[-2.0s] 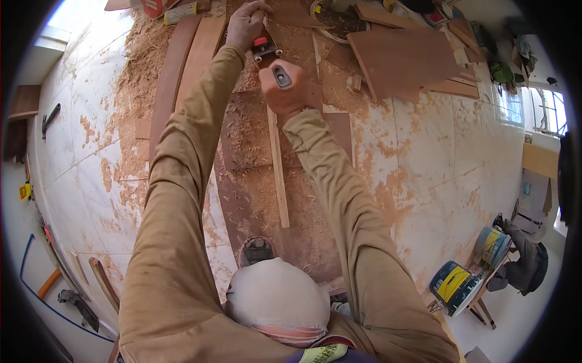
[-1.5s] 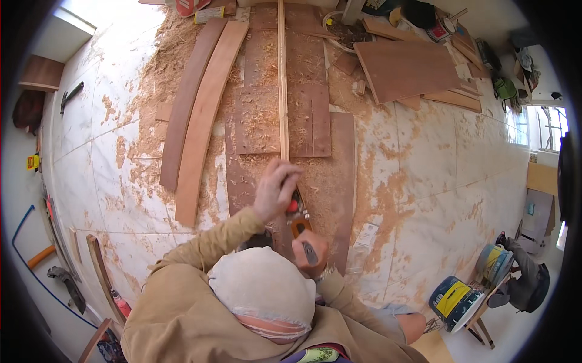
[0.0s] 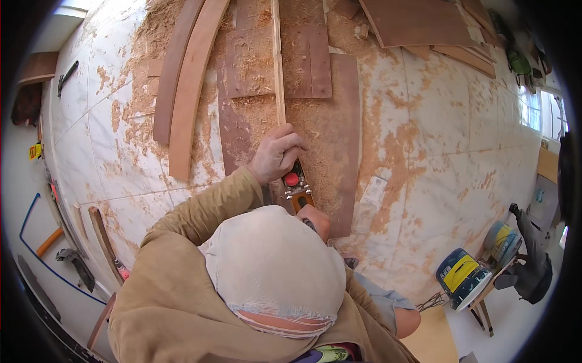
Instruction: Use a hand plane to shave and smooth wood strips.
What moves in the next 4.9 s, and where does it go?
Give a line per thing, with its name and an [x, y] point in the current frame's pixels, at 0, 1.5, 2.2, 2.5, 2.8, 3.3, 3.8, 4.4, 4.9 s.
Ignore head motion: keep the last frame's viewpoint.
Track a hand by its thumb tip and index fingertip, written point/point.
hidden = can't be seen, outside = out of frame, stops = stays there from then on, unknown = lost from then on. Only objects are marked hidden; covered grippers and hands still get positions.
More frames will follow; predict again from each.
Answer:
orange hand plane: [296, 189] outside [288, 97] [286, 60] [291, 161] [287, 161] [291, 175] [293, 175] [283, 67]
left hand: [291, 136]/[299, 138] outside [281, 49]/[292, 49] [278, 20]/[288, 21] [284, 103]/[293, 106] [279, 104]/[290, 106] [282, 121]/[292, 123] [290, 116]/[298, 120] [278, 23]/[289, 25]
right hand: [295, 209]/[299, 214] [295, 9]/[296, 20] [289, 122]/[294, 131] [288, 91]/[291, 99] [288, 183]/[294, 189] [284, 185]/[290, 192] [288, 196]/[293, 203] [291, 193]/[292, 199] [285, 91]/[288, 100]

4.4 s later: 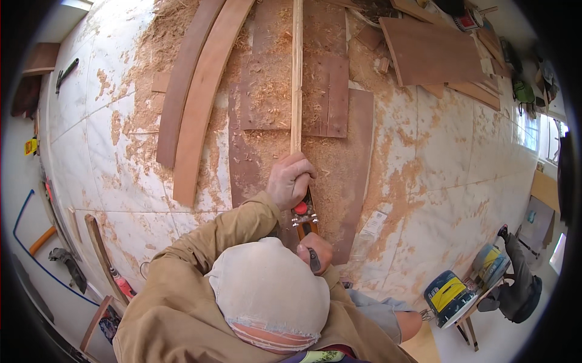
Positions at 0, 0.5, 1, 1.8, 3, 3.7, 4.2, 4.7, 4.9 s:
orange hand plane: [304, 218] [302, 104] [309, 4] outside [305, 97] [394, 179] [395, 214] [439, 174] [445, 181]
long pale-edged wood strip: [296, 95] [296, 95] [296, 95] [296, 95] [296, 95] [296, 95] [293, 72] stops
left hand: [306, 159]/[313, 163] [300, 52]/[311, 54] outside outside [299, 50]/[305, 50] [286, 165]/[272, 148] [293, 174]/[277, 168] [293, 168]/[272, 166] [294, 178]/[272, 177]
right hand: [300, 233]/[301, 238] [304, 133]/[305, 142] [310, 19]/[311, 32] outside/[304, 8] [304, 119]/[308, 129] [413, 188]/[411, 203] [414, 208]/[409, 216] [446, 169]/[435, 170] [453, 180]/[443, 180]

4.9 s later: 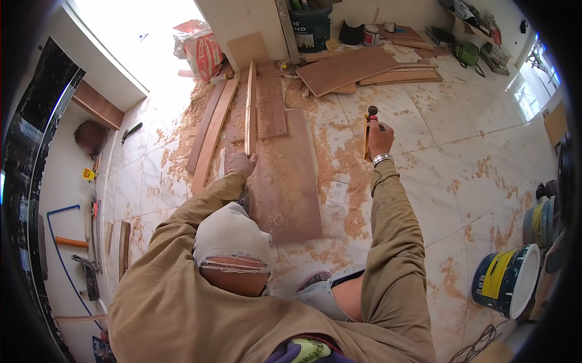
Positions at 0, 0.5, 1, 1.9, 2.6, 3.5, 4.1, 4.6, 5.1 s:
orange hand plane: [371, 127] [367, 143] [376, 151] [376, 144] [377, 138] [381, 150] [384, 153] stops
long pale-edged wood strip: [250, 107] [241, 94] [257, 94] [253, 108] [255, 114] [253, 90] [249, 93] [253, 117] [256, 125]
left hand: [259, 163]/[250, 170] [238, 111]/[233, 122] [263, 107]/[250, 118] [244, 131]/[252, 128] [243, 127]/[260, 129] [241, 94]/[249, 93] [235, 97]/[245, 98] [258, 139]/[263, 143] [269, 177]/[267, 174]
right hand: [373, 120]/[372, 129] [366, 134]/[368, 141] [375, 141]/[376, 148] [373, 139]/[375, 145] [371, 134]/[375, 139] [380, 135]/[381, 144] [383, 139]/[383, 146] [384, 139]/[385, 146] [386, 142]/[389, 148]

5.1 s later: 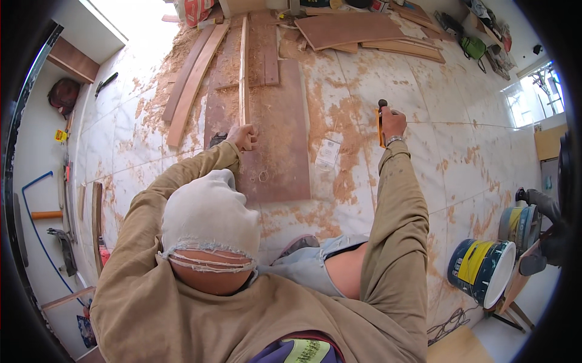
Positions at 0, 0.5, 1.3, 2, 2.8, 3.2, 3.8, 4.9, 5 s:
orange hand plane: [383, 121] [378, 117] [379, 115] [364, 97] [401, 122] [439, 182] [440, 204] [441, 237] [441, 229]
long pale-edged wood strip: [245, 73] [244, 74] [243, 64] [241, 78] [258, 87] stops
dark reddish-brown plank: [186, 70] [186, 70] [186, 70] [186, 70] [186, 70] [199, 54] [190, 49] [243, 24] [243, 25]
left hand: [255, 129]/[253, 126] [250, 132]/[245, 136] [248, 118]/[229, 102] [245, 146]/[235, 131] [199, 95]/[194, 87] [208, 80]/[195, 67] [185, 70]/[181, 64] [230, 29]/[237, 22] [234, 30]/[240, 22]
right hand: [384, 108]/[385, 114] [380, 106]/[380, 113] [379, 103]/[381, 112] [363, 87]/[364, 95] [410, 121]/[410, 129] [444, 185]/[444, 195] [447, 207]/[447, 211] [455, 237]/[454, 245] [454, 229]/[453, 236]

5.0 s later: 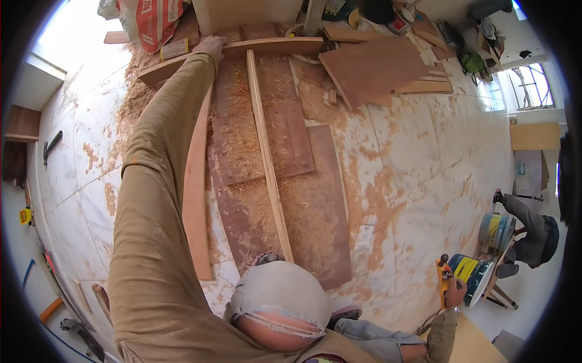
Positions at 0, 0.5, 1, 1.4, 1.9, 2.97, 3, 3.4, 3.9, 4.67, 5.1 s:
orange hand plane: [445, 279] [443, 270] [440, 237] [379, 244] [314, 277] [274, 146] [280, 174] [279, 151] [298, 254] [299, 250] [258, 75]
left hand: [218, 56]/[226, 41] [215, 57]/[224, 45] [292, 198]/[269, 168] [278, 197]/[270, 162] [269, 221]/[259, 205] [267, 102]/[265, 96] [274, 128]/[272, 121] [277, 112]/[276, 106] [287, 206]/[290, 203] [289, 216]/[299, 211] [253, 49]/[256, 46]
right hand: [454, 280]/[453, 284] [452, 274]/[451, 277] [447, 251]/[445, 258] [393, 265]/[388, 271] [322, 292]/[324, 295] [282, 163]/[286, 171] [288, 190]/[291, 197] [287, 175]/[290, 183] [300, 265]/[302, 269] [302, 270]/[304, 274] [264, 91]/[268, 101]

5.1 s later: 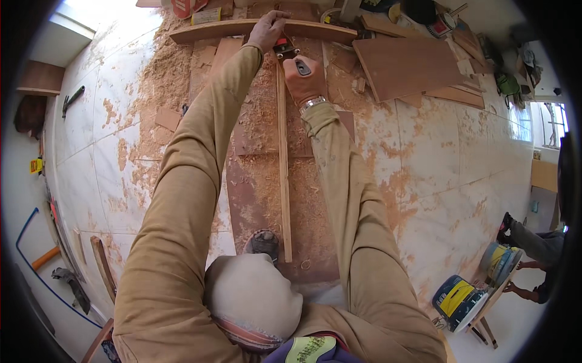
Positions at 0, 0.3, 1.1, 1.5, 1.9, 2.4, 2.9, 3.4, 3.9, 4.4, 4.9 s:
orange hand plane: [286, 51] [293, 179] [292, 205] [284, 56] [278, 41] [276, 42] [279, 42] [281, 46] [294, 48] [281, 46] [280, 42]
dark reddish-brown plank: [259, 27] [259, 27] [259, 27] [259, 27] [260, 27] [234, 30] [137, 111] [168, 143] stops
left hand: [286, 25]/[289, 22] [289, 133]/[296, 132] [288, 158]/[297, 156] [279, 20]/[285, 18] [235, 24]/[237, 14] [190, 33]/[195, 26] [117, 147]/[121, 143] [215, 172]/[202, 150] [219, 164]/[203, 152] [204, 168]/[193, 151] [381, 66]/[371, 64]
right hand: [290, 67]/[293, 77] [290, 198]/[294, 205] [292, 222]/[296, 229] [286, 68]/[291, 80] [284, 58]/[287, 67] [281, 59]/[284, 69] [278, 59]/[281, 68] [290, 60]/[292, 71] [309, 48]/[309, 57] [286, 61]/[289, 71] [283, 57]/[284, 66]

